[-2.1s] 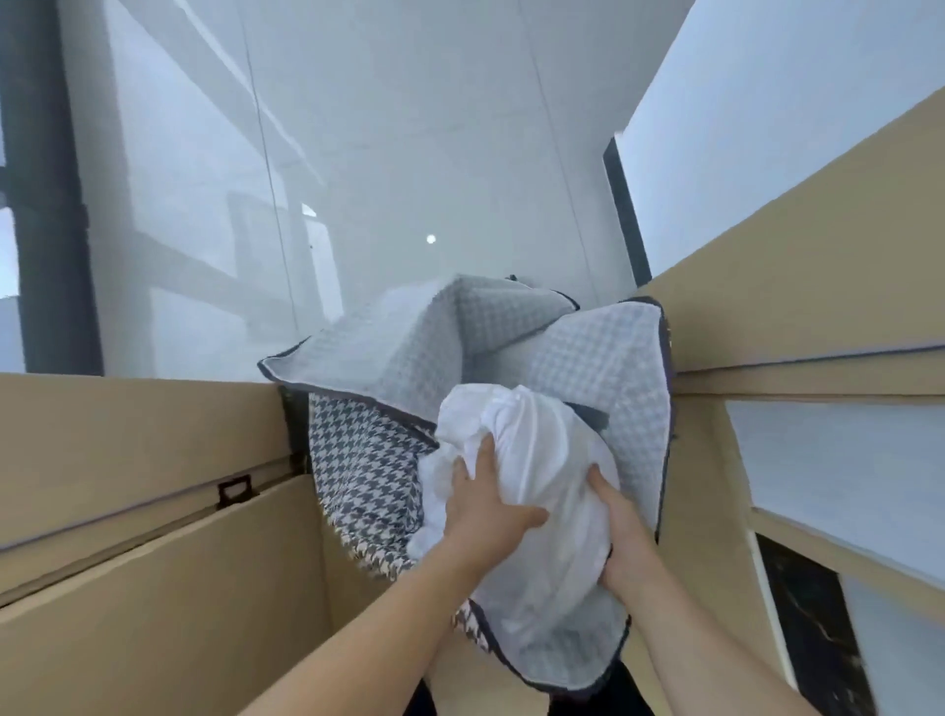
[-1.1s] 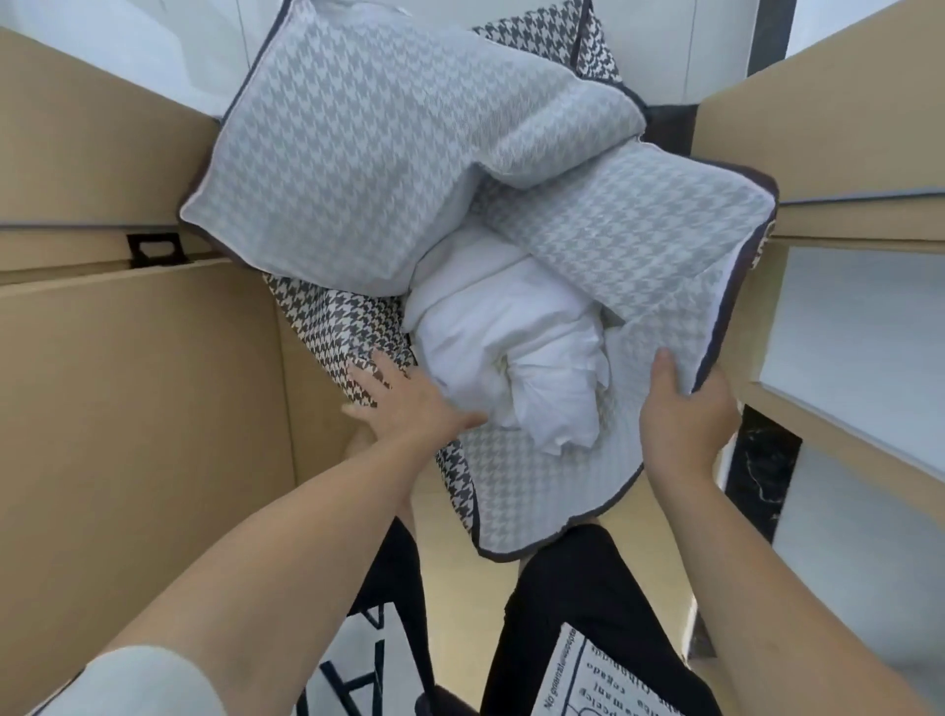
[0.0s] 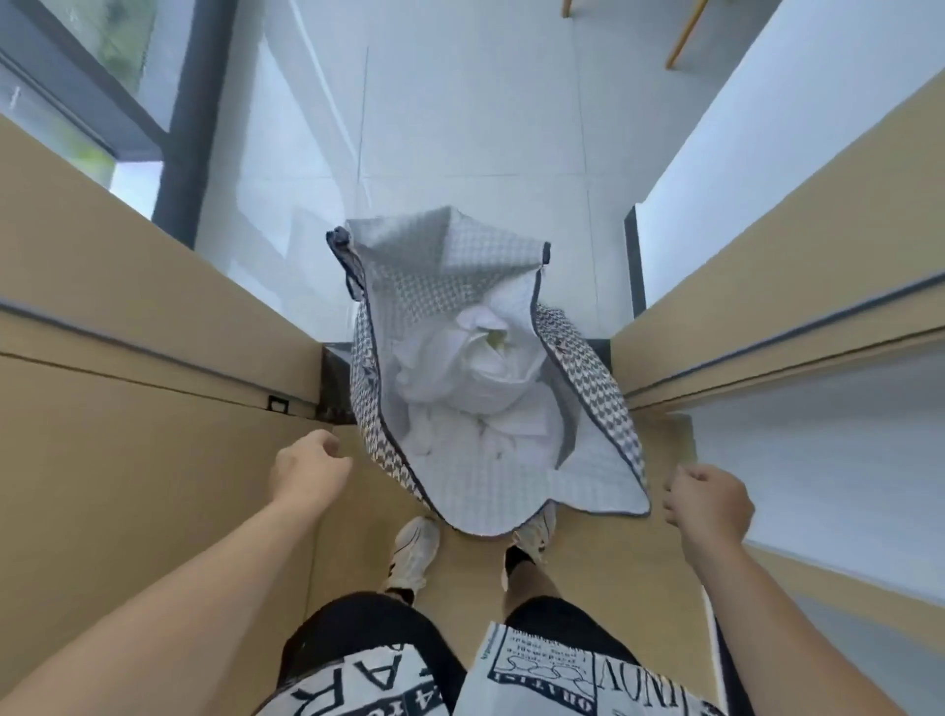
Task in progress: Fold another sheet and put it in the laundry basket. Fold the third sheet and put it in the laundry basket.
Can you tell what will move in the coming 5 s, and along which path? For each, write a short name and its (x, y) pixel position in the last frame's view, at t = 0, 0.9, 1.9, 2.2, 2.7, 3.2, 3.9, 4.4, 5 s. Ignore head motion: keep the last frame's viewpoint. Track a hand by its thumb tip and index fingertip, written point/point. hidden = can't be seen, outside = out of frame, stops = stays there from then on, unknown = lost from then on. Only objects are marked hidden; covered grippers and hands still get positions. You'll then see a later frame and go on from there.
left hand: (345, 459)/(341, 446) outside unknown
right hand: (678, 481)/(665, 491) outside unknown

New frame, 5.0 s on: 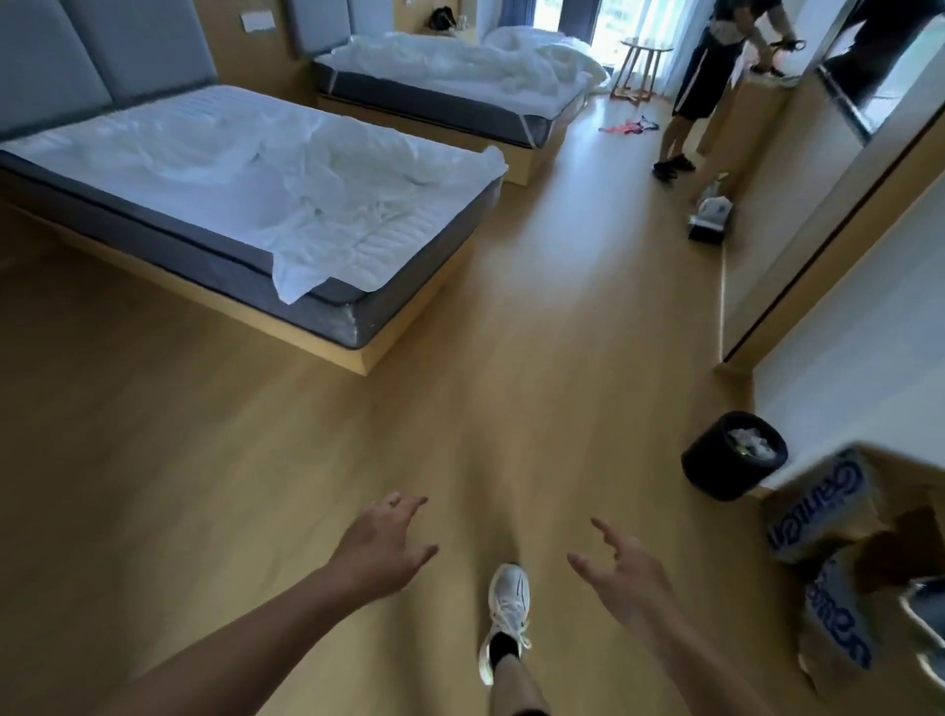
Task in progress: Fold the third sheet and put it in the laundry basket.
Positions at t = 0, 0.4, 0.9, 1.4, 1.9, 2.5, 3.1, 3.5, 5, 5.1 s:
white sheet: (347, 159) (347, 159) (347, 159) (347, 159) (347, 159) (347, 159) (400, 118) (430, 75) (477, 48) (474, 50)
left hand: (438, 542)/(422, 493) (401, 347)/(381, 329) (414, 238)/(398, 233) (396, 177)/(382, 177) (404, 138)/(389, 142) (432, 148)/(419, 156) (470, 139)/(451, 145) (481, 127)/(477, 122) (507, 94)/(508, 98) (507, 85)/(511, 93)
right hand: (567, 553)/(590, 516) (507, 351)/(518, 335) (484, 246)/(497, 243) (463, 178)/(469, 177) (449, 130)/(451, 130) (475, 140)/(475, 140) (471, 149)/(474, 155) (477, 104)/(477, 112) (513, 67)/(510, 79) (501, 69)/(498, 81)

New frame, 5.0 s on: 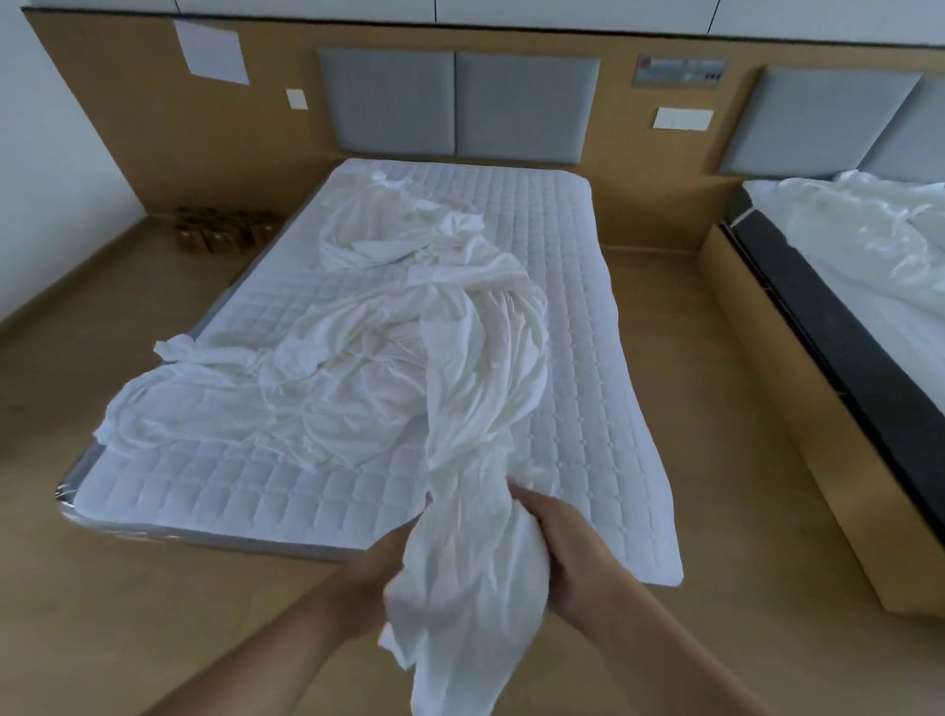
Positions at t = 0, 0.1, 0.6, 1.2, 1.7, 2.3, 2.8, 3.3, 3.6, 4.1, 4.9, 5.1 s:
white sheet: (475, 354) (480, 356) (472, 331) (469, 346) (476, 363) (472, 437) (484, 408) (480, 416) (477, 435) (469, 417) (467, 398) (460, 405)
left hand: (432, 521)/(455, 527) (449, 503)/(473, 526) (428, 373)/(444, 395) (413, 433)/(403, 446) (419, 458)/(411, 416) (443, 468)/(439, 458) (448, 383)/(454, 405) (461, 398)/(466, 403) (471, 478)/(430, 442) (494, 412)/(478, 386) (481, 411)/(479, 370) (464, 419)/(460, 368)
right hand: (493, 488)/(474, 500) (509, 449)/(494, 463) (415, 459)/(440, 403) (455, 382)/(480, 386) (438, 496)/(435, 448) (478, 504)/(463, 476) (509, 388)/(524, 390) (487, 475)/(480, 409) (485, 463)/(476, 433) (489, 425)/(490, 417) (496, 445)/(489, 388) (486, 439)/(474, 377)

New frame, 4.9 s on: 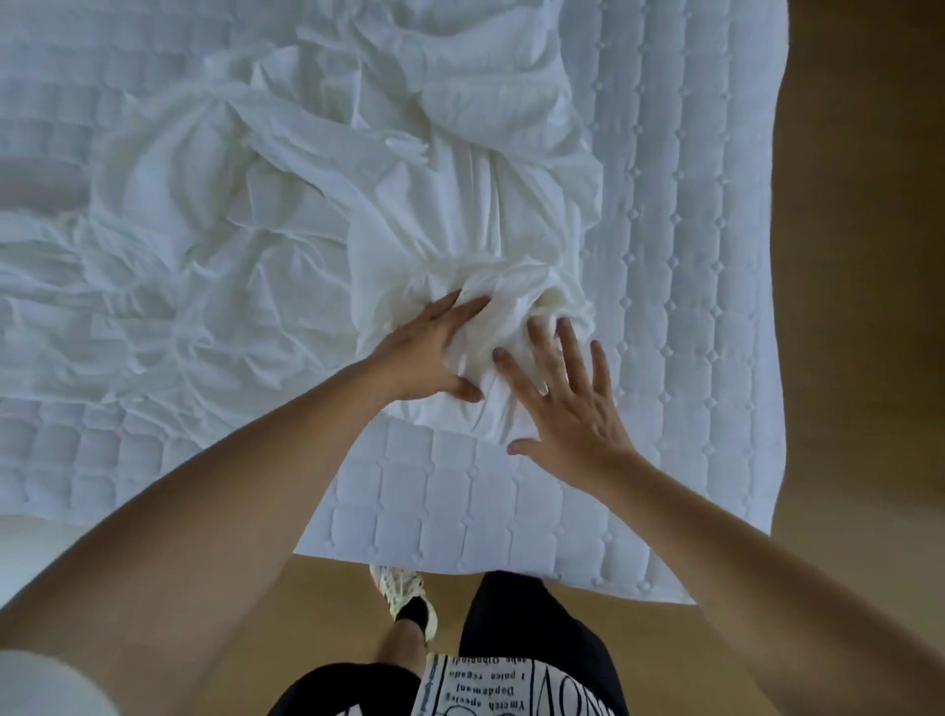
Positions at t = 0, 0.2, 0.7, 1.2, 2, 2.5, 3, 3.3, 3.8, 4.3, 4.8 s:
white sheet: (472, 258) (462, 258) (459, 261) (449, 289) (434, 282) (445, 282) (435, 336) (434, 344) (434, 312) (441, 318) (411, 398)
left hand: (485, 399)/(485, 291) (455, 405)/(444, 292) (446, 372)/(443, 310) (414, 392)/(415, 360) (435, 442)/(429, 334) (424, 371)/(434, 347) (393, 406)/(379, 353) (443, 502)/(436, 392) (433, 494)/(420, 384) (394, 422)/(432, 371) (329, 412)/(332, 391)
right hand: (512, 452)/(504, 346) (496, 420)/(475, 303) (471, 344)/(470, 297) (461, 378)/(469, 377) (488, 421)/(457, 333) (473, 390)/(458, 339) (462, 397)/(483, 350) (463, 400)/(469, 383) (513, 439)/(453, 340) (487, 418)/(464, 374) (432, 464)/(455, 411)

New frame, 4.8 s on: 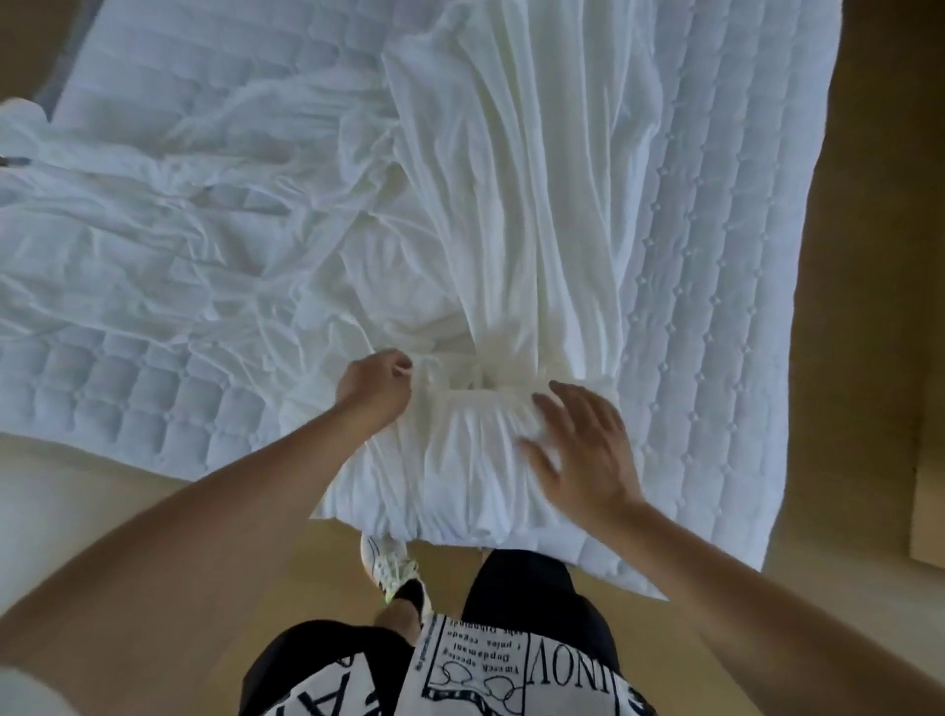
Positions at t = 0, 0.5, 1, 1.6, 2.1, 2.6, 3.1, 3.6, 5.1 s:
white sheet: (495, 376) (470, 376) (574, 319) (571, 309) (574, 318) (567, 361) (569, 273) (548, 252) (556, 372)
left hand: (409, 380)/(410, 362) (383, 401)/(352, 412) (554, 304)/(571, 326) (472, 281)/(464, 287) (558, 403)/(561, 302) (544, 388)/(525, 381) (572, 405)/(553, 291) (542, 310)/(506, 234) (506, 322)/(496, 330)
right hand: (520, 434)/(540, 392) (480, 487)/(481, 373) (606, 406)/(646, 325) (566, 363)/(643, 307) (581, 472)/(626, 363) (597, 472)/(604, 419) (587, 223)/(607, 228) (547, 372)/(566, 247) (532, 487)/(547, 371)

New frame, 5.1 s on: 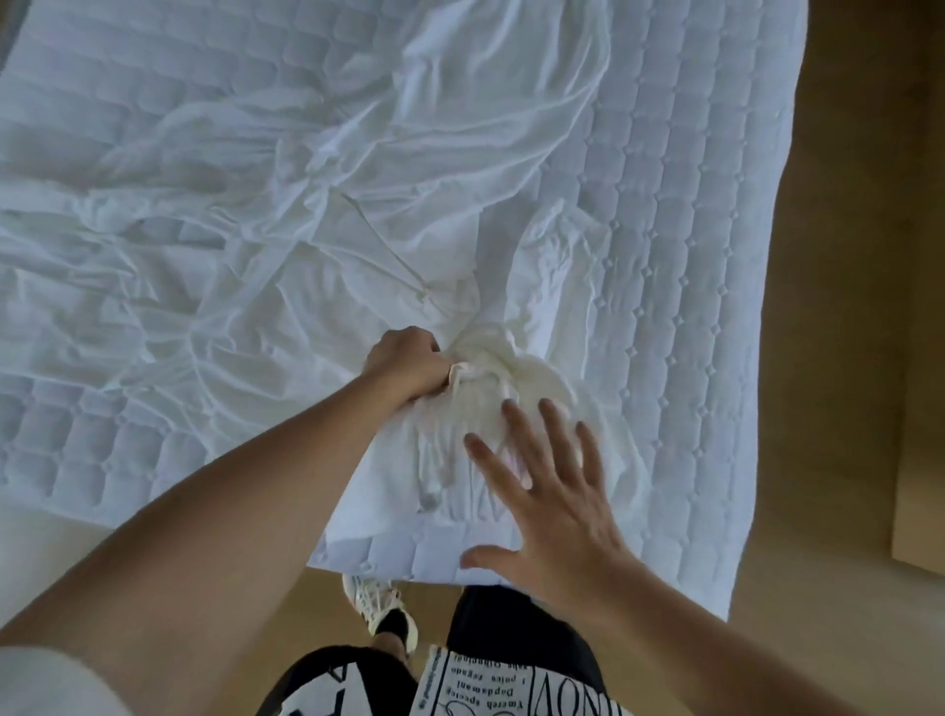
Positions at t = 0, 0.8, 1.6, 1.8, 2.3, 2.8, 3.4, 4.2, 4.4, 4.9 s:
white sheet: (502, 413) (531, 358) (521, 390) (523, 387) (521, 381) (502, 357) (489, 354) (504, 373) (504, 371) (484, 375)
left hand: (448, 362)/(439, 370) (515, 376)/(451, 266) (476, 358)/(433, 285) (477, 365)/(436, 281) (531, 383)/(437, 293) (519, 363)/(423, 301) (460, 263)/(428, 256) (531, 386)/(462, 339) (516, 392)/(450, 342) (468, 389)/(401, 348)
right hand: (466, 550)/(479, 426) (552, 237)/(615, 229) (511, 467)/(490, 448) (507, 463)/(497, 442) (574, 440)/(645, 413) (505, 361)/(550, 365) (512, 364)/(547, 363) (529, 373)/(545, 375) (548, 351)/(548, 361) (485, 353)/(555, 355)

